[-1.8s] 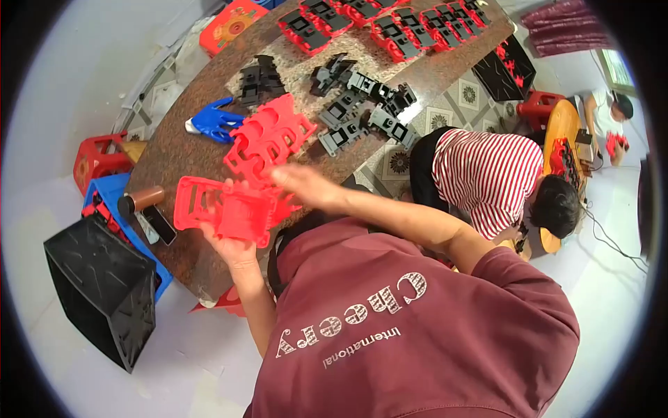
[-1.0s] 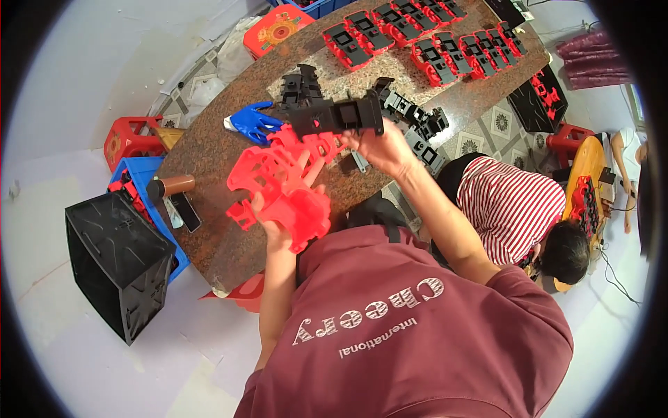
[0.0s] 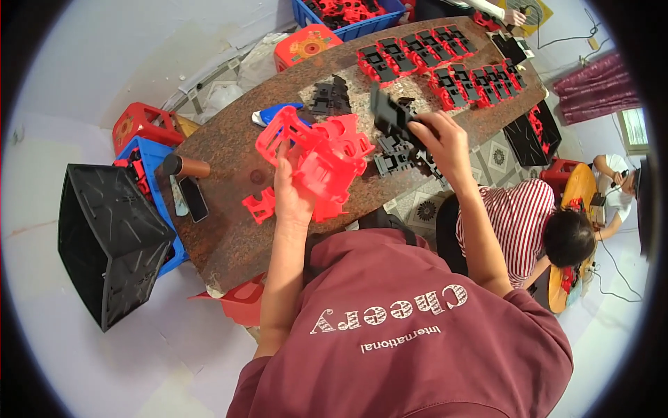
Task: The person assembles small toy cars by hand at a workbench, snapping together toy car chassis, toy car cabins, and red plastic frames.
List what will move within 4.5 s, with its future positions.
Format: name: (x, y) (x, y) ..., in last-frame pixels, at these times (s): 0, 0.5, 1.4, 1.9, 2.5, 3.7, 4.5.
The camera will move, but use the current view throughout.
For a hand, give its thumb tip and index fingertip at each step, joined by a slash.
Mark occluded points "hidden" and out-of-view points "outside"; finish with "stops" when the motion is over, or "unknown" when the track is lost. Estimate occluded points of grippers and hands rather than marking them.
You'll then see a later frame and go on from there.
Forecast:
red toy car body: (308, 157) (328, 162) (344, 163) (393, 149) (459, 142) (423, 95) (423, 95)
black toy car chassis: (395, 117) (343, 146) (349, 159) (401, 142) (462, 138) (426, 93) (426, 93)
red toy car body: (261, 205) (261, 205) (261, 205) (261, 205) (261, 205) (248, 198) (265, 203)
left hand: (278, 160)/(293, 134) (309, 172)/(305, 128) (314, 135)/(324, 125) (368, 124)/(379, 124) (415, 164)/(428, 137) (256, 214)/(235, 194) (244, 198)/(247, 187)
right hand: (410, 127)/(414, 117) (364, 165)/(380, 154) (362, 141)/(365, 117) (410, 169)/(407, 146) (468, 160)/(467, 154) (293, 201)/(289, 190) (328, 144)/(325, 149)

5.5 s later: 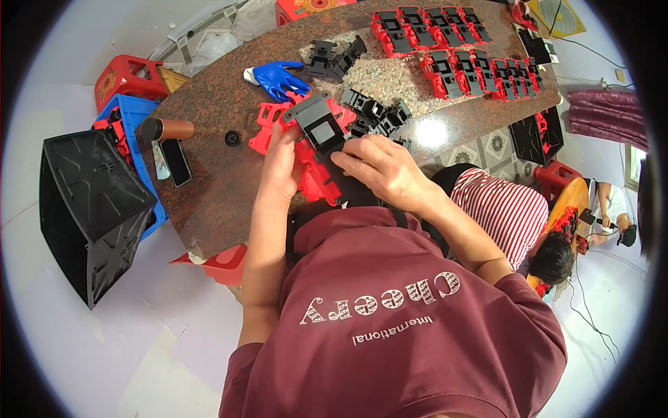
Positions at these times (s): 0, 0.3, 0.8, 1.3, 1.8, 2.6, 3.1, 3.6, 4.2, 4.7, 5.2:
red toy car body: (438, 74) (438, 74) (438, 74) (438, 74) (438, 74) (438, 74) (438, 74) (438, 74) (438, 74) (439, 83) (455, 76)
black toy car chassis: (443, 73) (443, 73) (443, 73) (443, 73) (443, 73) (443, 73) (443, 73) (443, 73) (443, 73) (442, 82) (458, 73)
red toy car body: (311, 157) (318, 155) (326, 128) (325, 126) (354, 133) (441, 91) (491, 34) (482, 28) (498, 32) (511, 35) hidden
black toy car chassis: (329, 141) (333, 144) (330, 131) (332, 127) (354, 133) (443, 91) (493, 33) (484, 27) (500, 31) (512, 35) hidden
assembled red and black toy car: (391, 33) (391, 33) (391, 33) (391, 33) (391, 33) (391, 33) (391, 33) (392, 31) (440, 26) stops
assembled red and black toy car: (417, 28) (417, 28) (417, 28) (417, 28) (417, 28) (417, 28) (417, 28) (412, 26) (451, 24) (461, 27) (461, 27)
assembled red and black toy car: (439, 27) (439, 27) (439, 27) (439, 27) (439, 27) (439, 27) (439, 27) (434, 29) (473, 27) (479, 29) (479, 29)
assembled red and black toy car: (457, 26) (457, 26) (457, 26) (457, 26) (457, 26) (457, 26) (457, 26) (453, 26) (487, 26) (492, 29) (492, 29)
assembled red and black toy car: (475, 25) (475, 25) (475, 25) (475, 25) (475, 25) (475, 25) (475, 25) (474, 23) (504, 29) stops
left hand: (299, 121)/(301, 107) (299, 123)/(299, 105) (288, 119)/(296, 93) (309, 123)/(307, 96) (333, 103)/(330, 84) (449, 89)/(425, 62) (412, 95)/(396, 82) (407, 43)/(372, 20) (446, 36)/(416, 11) (450, 96)/(416, 84) (470, 96)/(431, 73)
right hand: (356, 174)/(340, 156) (363, 180)/(345, 158) (362, 186)/(343, 160) (360, 184)/(344, 159) (345, 94)/(342, 76) (455, 116)/(451, 105) (502, 41)/(499, 41) (489, 35)/(489, 31) (517, 41)/(520, 38) (518, 84)/(527, 91) (523, 92)/(511, 84)

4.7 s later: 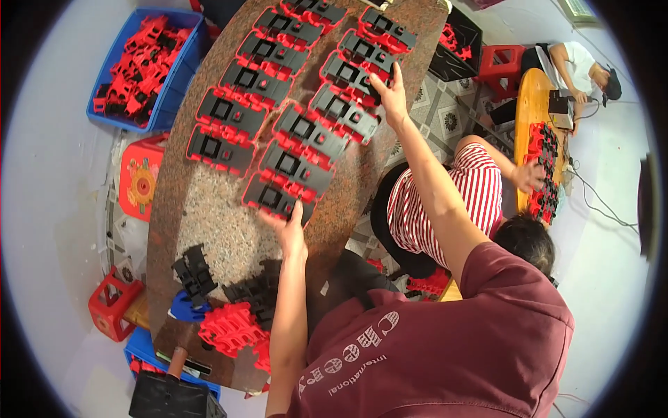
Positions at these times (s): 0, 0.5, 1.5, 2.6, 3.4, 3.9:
red toy car body: hidden hidden (210, 347) (231, 388) (238, 408) (251, 394)
black toy car chassis: hidden (199, 263) (199, 263) (208, 272) (237, 405) (253, 393)
assembled red and black toy car: (296, 167) (307, 140) (295, 165) stops
assembled red and black toy car: (311, 134) (318, 113) (311, 131) stops
assembled red and black toy car: (344, 113) (349, 91) (335, 113) stops
left hand: (298, 203)/(263, 208) (314, 195)/(260, 201) (217, 341)/(202, 337) (223, 390)/(212, 373) (241, 417)/(208, 385) (228, 390)/(210, 371)
right hand: (371, 73)/(393, 61) (388, 70)/(367, 67) (227, 331)/(204, 321) (212, 268)/(202, 263) (254, 401)/(259, 401) (230, 394)/(220, 378)

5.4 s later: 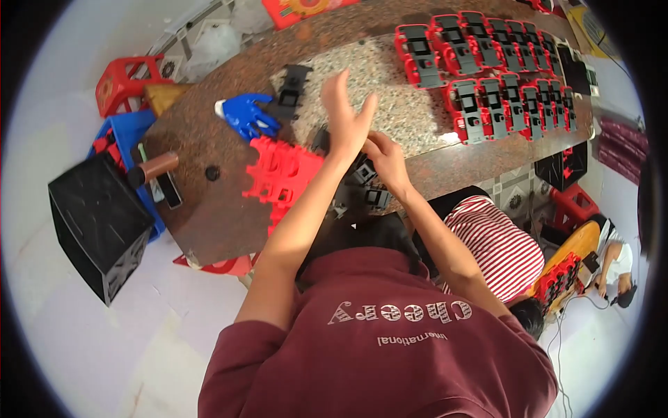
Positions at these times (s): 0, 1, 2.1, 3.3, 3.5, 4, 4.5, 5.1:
red toy car body: hidden (214, 178) (220, 224) (228, 261) (231, 254) (259, 220) (352, 123) (368, 77)
black toy car chassis: (293, 88) (293, 88) (318, 102) (244, 236) (247, 229) (266, 202) (351, 115) (371, 76)
blue work glove: (246, 114) (213, 121) (204, 123) stops
left hand: (374, 99)/(345, 71) (223, 179)/(221, 178) (192, 222)/(202, 193) (212, 253)/(207, 185) (234, 226)/(222, 179) (226, 192)/(240, 168) (351, 106)/(336, 89) (262, 87)/(247, 78)
right hand: (365, 140)/(363, 133) (286, 180)/(279, 143) (328, 93)/(320, 84) (271, 249)/(276, 241) (269, 251)/(276, 239) (276, 196)/(284, 148) (372, 159)/(386, 138) (341, 167)/(342, 150)

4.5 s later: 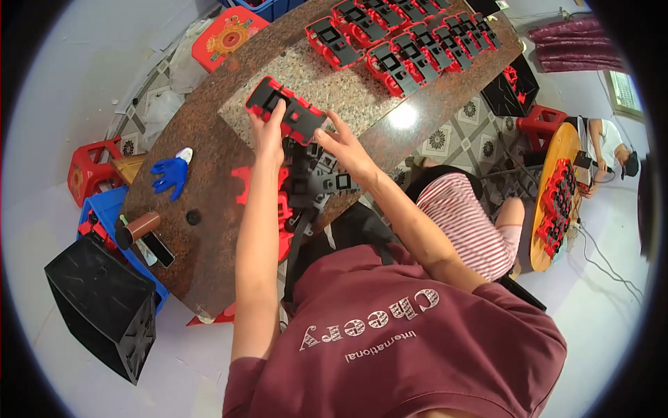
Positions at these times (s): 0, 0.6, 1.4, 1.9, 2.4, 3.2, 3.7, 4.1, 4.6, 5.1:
red toy car body: (285, 111) (289, 69) stops
black toy car chassis: (285, 109) (291, 64) stops
red toy car body: hidden (262, 206) (211, 233) (198, 244) (222, 244) (215, 251) (213, 262) (231, 245) (261, 197) (363, 98)
black toy car chassis: hidden hidden hidden (274, 153) (244, 152) (214, 259) (220, 248) (234, 238) (262, 197) (365, 96)
red toy car body: hidden (257, 178) (248, 175) hidden hidden (207, 229) stops
left hand: (282, 102)/(267, 97) (205, 115)/(192, 116) (231, 234)/(210, 235) (190, 250)/(186, 238) (204, 242)/(203, 231) (205, 245)/(199, 211) (202, 259)/(197, 205) (204, 228)/(203, 201) (234, 196)/(234, 173) (297, 124)/(275, 118)
right hand: (315, 133)/(324, 117) (296, 159)/(292, 146) (257, 157)/(258, 142) (264, 172)/(270, 158) (256, 167)/(258, 143) (261, 251)/(240, 250) (267, 247)/(243, 250) (236, 245)/(220, 188) (282, 217)/(273, 168) (373, 110)/(377, 105)

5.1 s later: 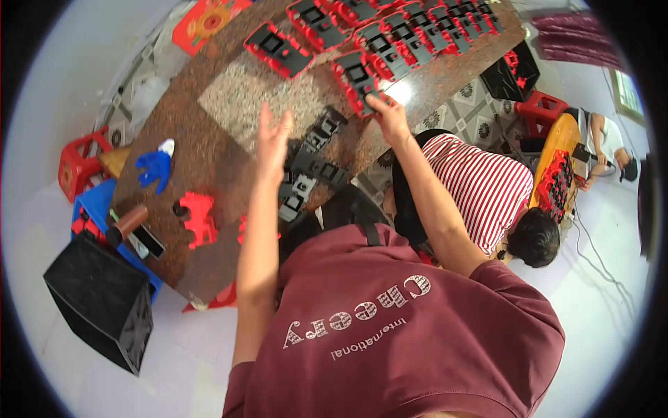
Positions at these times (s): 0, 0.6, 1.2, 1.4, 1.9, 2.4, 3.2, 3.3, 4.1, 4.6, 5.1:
red toy car body: (358, 85) (353, 64) stops
black toy car chassis: (360, 83) (356, 62) stops
red toy car body: (197, 218) (194, 208) (222, 244) (227, 233) (221, 222) (217, 245) (259, 222) (251, 190) (269, 66) (279, 68) hidden
black toy car chassis: hidden hidden hidden hidden (307, 160) (232, 229) (260, 226) (250, 194) (270, 64) (281, 64) hidden
left hand: (285, 113)/(264, 104) (207, 213)/(184, 213) (217, 278)/(186, 229) (207, 238)/(196, 214) (218, 231)/(187, 205) (232, 265)/(180, 206) (233, 204)/(227, 179) (217, 178)/(222, 159) (246, 56)/(232, 66) (222, 222)/(221, 217) (225, 226)/(232, 218)
right hand: (368, 97)/(373, 91) (299, 153)/(297, 142) (243, 238)/(234, 213) (285, 179)/(288, 164) (321, 159)/(322, 143) (258, 243)/(267, 232) (251, 204)/(245, 168) (275, 210)/(270, 154) (298, 58)/(284, 40) (284, 194)/(271, 178) (261, 245)/(230, 217)

